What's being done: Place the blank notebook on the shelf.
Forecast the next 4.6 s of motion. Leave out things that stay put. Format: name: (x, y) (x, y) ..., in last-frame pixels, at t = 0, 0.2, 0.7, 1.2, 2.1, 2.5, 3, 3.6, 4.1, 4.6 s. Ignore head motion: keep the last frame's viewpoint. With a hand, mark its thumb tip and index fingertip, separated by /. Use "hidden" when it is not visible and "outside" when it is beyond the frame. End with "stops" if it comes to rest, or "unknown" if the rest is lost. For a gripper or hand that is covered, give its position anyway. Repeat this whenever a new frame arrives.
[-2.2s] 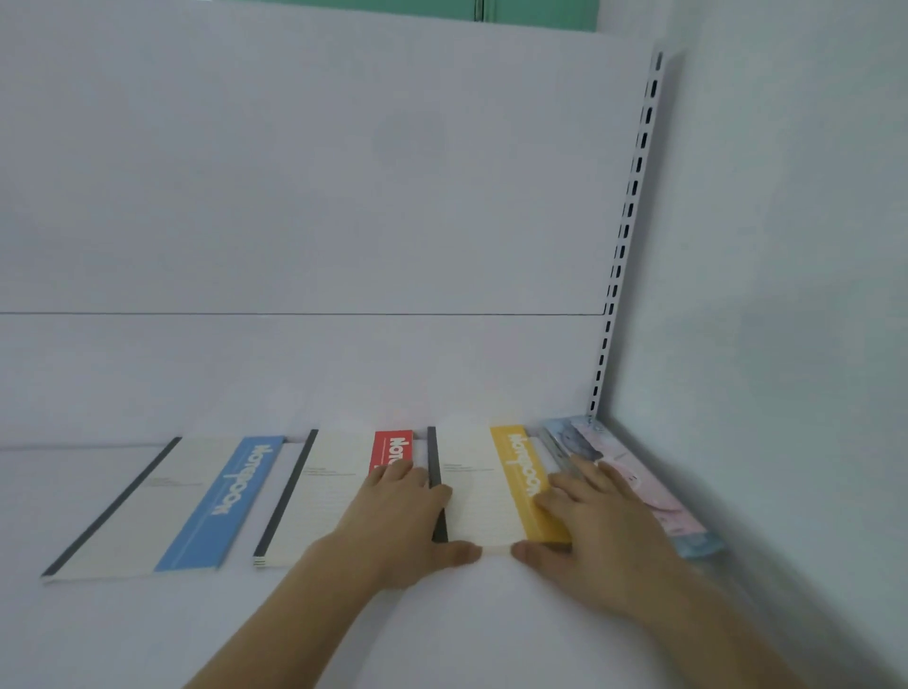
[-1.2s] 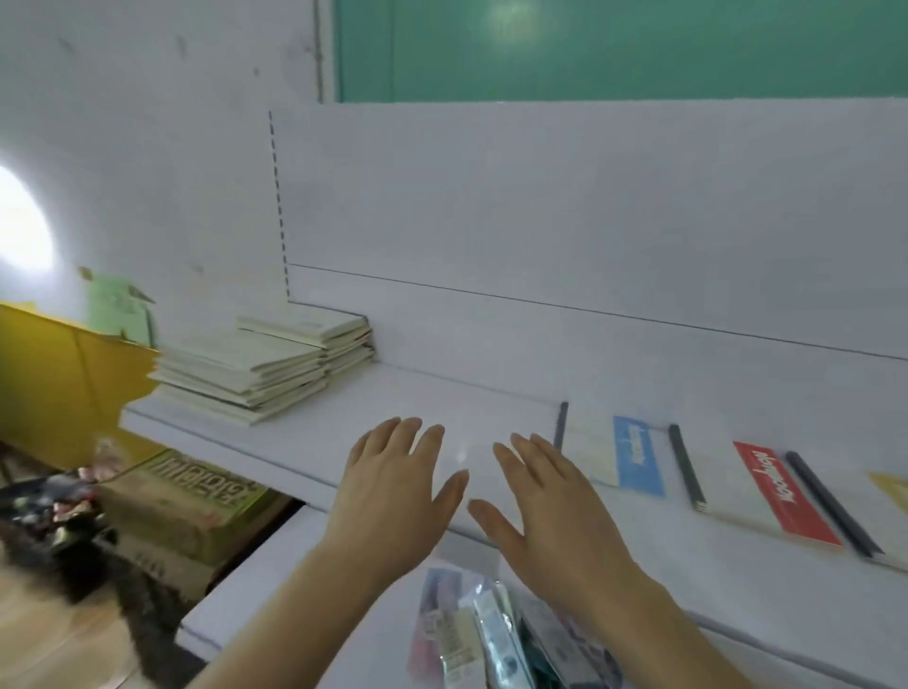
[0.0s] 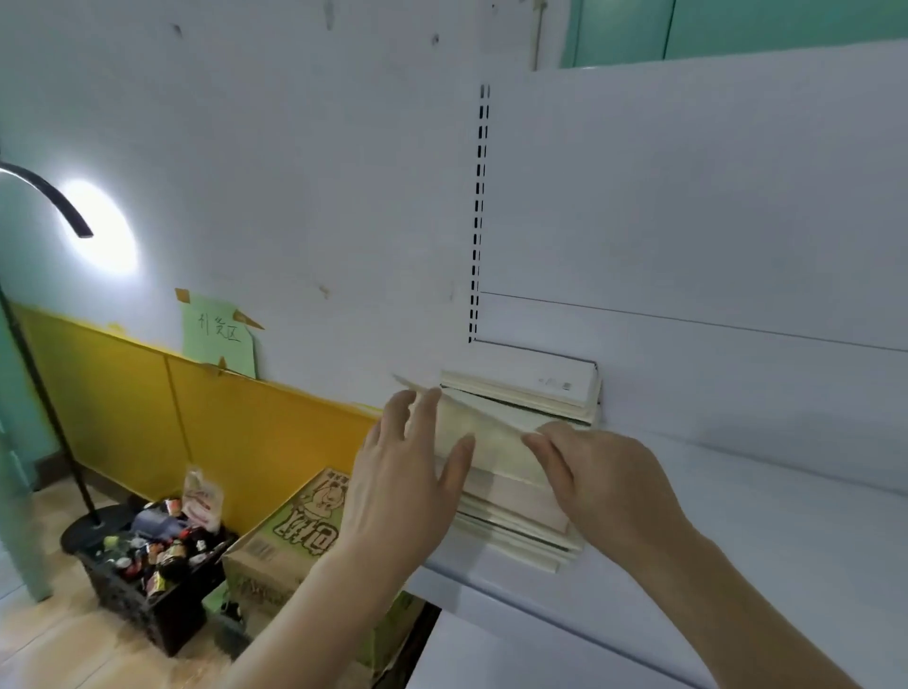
blank cream notebook: (480, 433) (437, 391) (436, 418) (445, 417) outside hidden hidden hidden hidden hidden
blank cream notebook: (504, 486) (504, 486) (528, 457) (583, 413) outside outside outside outside outside outside
left hand: (471, 431)/(438, 381) (491, 403)/(483, 400) (403, 412)/(415, 370) (409, 410)/(417, 365) outside (895, 522)/(882, 502) (899, 534)/(822, 469) (901, 600)/(836, 540) (905, 597)/(839, 534) (718, 479)/(689, 432)
right hand: (533, 430)/(549, 457) (500, 460)/(503, 461) (553, 488)/(554, 436) (688, 393)/(686, 429) outside outside outside outside outside (749, 523)/(735, 464)

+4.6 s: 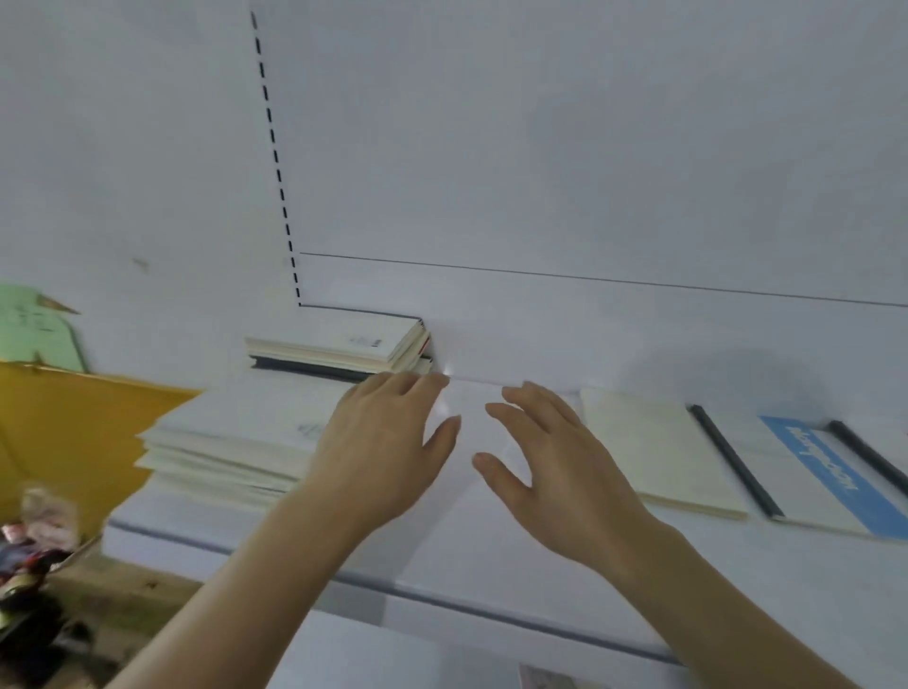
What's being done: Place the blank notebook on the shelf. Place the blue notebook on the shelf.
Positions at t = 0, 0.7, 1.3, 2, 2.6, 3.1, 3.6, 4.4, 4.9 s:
blue-striped notebook: (255, 415) (353, 409) (366, 315) (287, 331) (312, 348) hidden hidden hidden hidden
blue-striped notebook: hidden hidden (115, 409) (246, 399) (193, 346) (521, 466) outside (870, 465) (895, 475)
left hand: (458, 412)/(447, 373) (237, 436)/(248, 390) (215, 380)/(214, 354) (104, 385)/(90, 350) (186, 388)/(204, 372) (497, 489)/(499, 426) (884, 544)/(881, 486) (804, 523)/(742, 494) (825, 522)/(740, 479)
right hand: (479, 448)/(485, 397) (264, 443)/(304, 457) (348, 374)/(319, 387) (358, 406)/(356, 407) (390, 416)/(373, 484) (638, 570)/(704, 493) outside (889, 527)/(865, 503) (882, 524)/(886, 518)

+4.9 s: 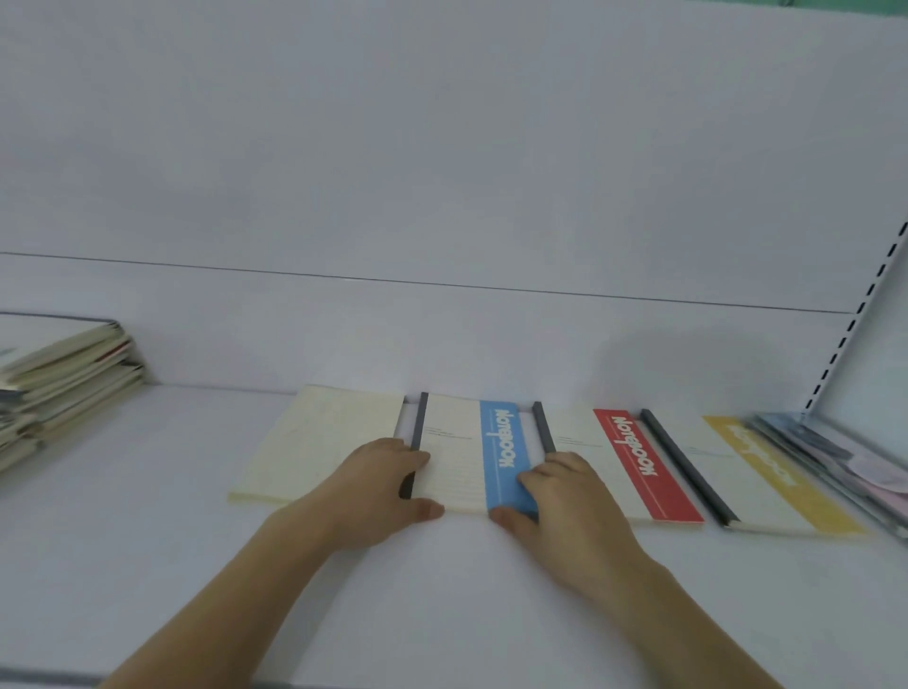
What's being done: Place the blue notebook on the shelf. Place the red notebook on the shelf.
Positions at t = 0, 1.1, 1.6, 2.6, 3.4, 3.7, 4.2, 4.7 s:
red-striped notebook: outside outside outside outside outside outside outside (179, 445)
left hand: (449, 504)/(414, 468) outside outside outside outside outside outside outside
right hand: (486, 501)/(515, 493) outside/(8, 500) outside outside outside outside outside outside

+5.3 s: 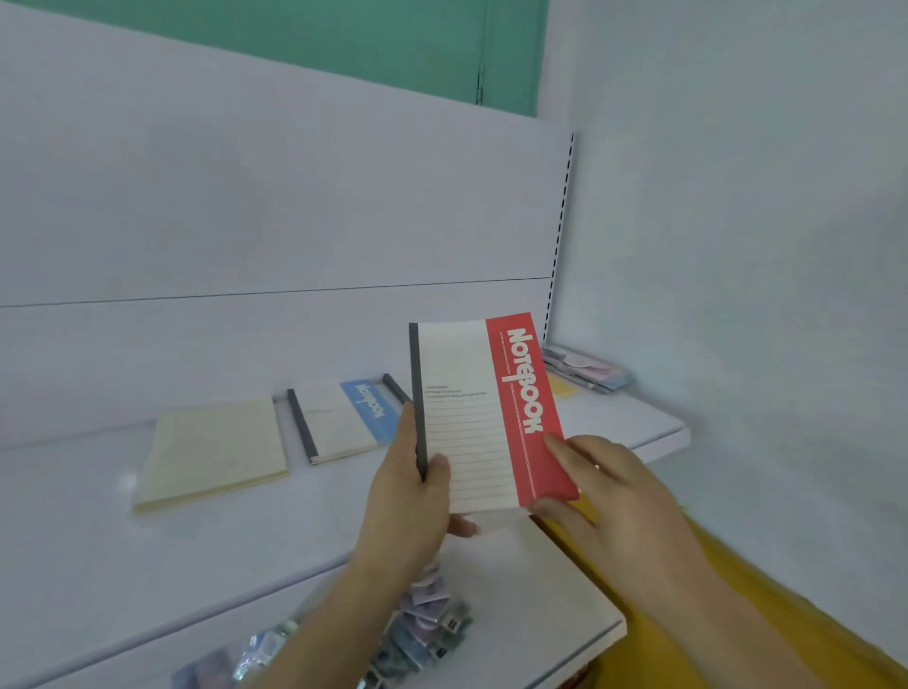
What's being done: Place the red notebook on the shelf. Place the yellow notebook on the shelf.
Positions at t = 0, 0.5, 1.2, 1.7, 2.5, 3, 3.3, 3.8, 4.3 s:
red-striped notebook: (488, 415) (463, 380) (448, 392) (450, 394) (434, 393) stops
left hand: (439, 451)/(439, 396) (467, 423)/(431, 371) (454, 420)/(425, 417) (453, 419)/(425, 397) (218, 530)/(153, 476) outside outside outside unknown
right hand: (536, 504)/(551, 442) (502, 413)/(508, 390) (486, 409)/(482, 403) (489, 404)/(480, 394) (282, 526)/(264, 457) outside outside outside outside

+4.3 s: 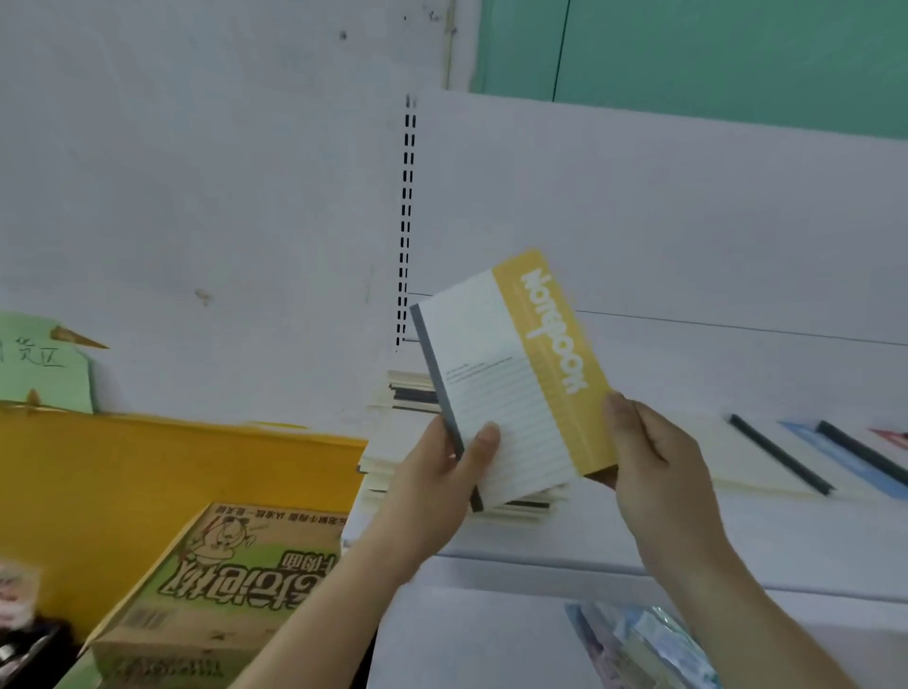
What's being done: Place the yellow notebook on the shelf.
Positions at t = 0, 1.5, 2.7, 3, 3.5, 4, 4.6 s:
yellow-striped notebook: (514, 379) (565, 433) outside outside outside outside outside
left hand: (488, 420)/(475, 418) (523, 456)/(527, 454) outside outside outside outside outside
right hand: (616, 395)/(592, 438) (647, 473)/(618, 480) outside outside outside outside outside

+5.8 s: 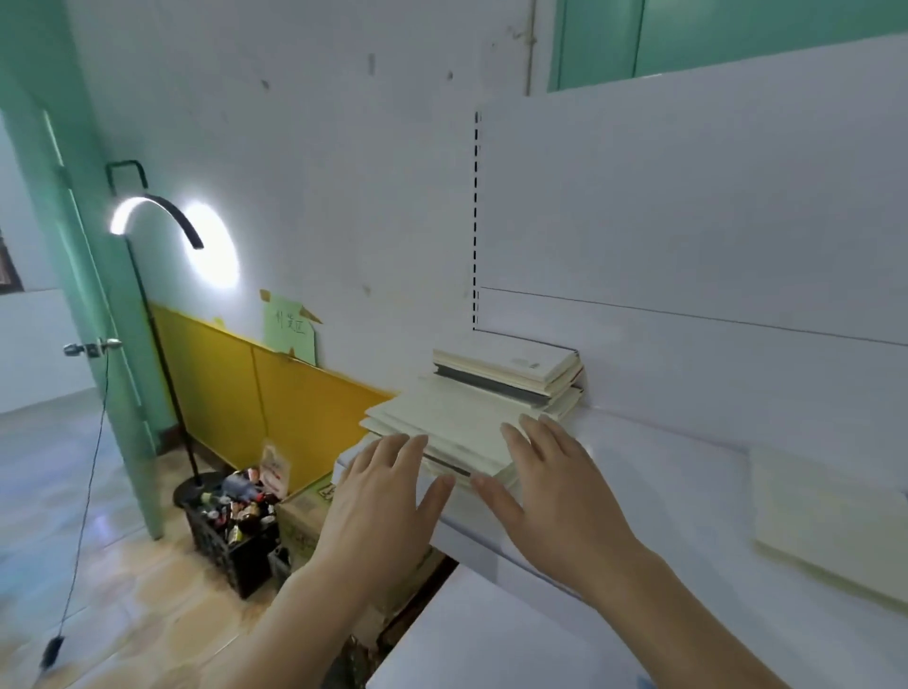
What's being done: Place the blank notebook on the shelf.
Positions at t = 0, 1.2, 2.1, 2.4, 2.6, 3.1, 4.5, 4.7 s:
blank cream notebook: (454, 416) (424, 337) (376, 331) (361, 349) (355, 341) (355, 320) hidden hidden
blank cream notebook: hidden (352, 375) (352, 375) (442, 419) (442, 381) (397, 340) (840, 514) (839, 512)
left hand: (449, 467)/(426, 423) (409, 359)/(425, 361) (363, 336)/(371, 327) (350, 346)/(355, 340) (343, 339)/(347, 330) (369, 345)/(395, 337) (778, 477)/(747, 483) (792, 474)/(750, 470)
right hand: (482, 466)/(505, 412) (469, 358)/(452, 363) (422, 395)/(448, 366) (448, 441)/(461, 423) (476, 405)/(494, 404) (376, 400)/(409, 377) outside (905, 545)/outside

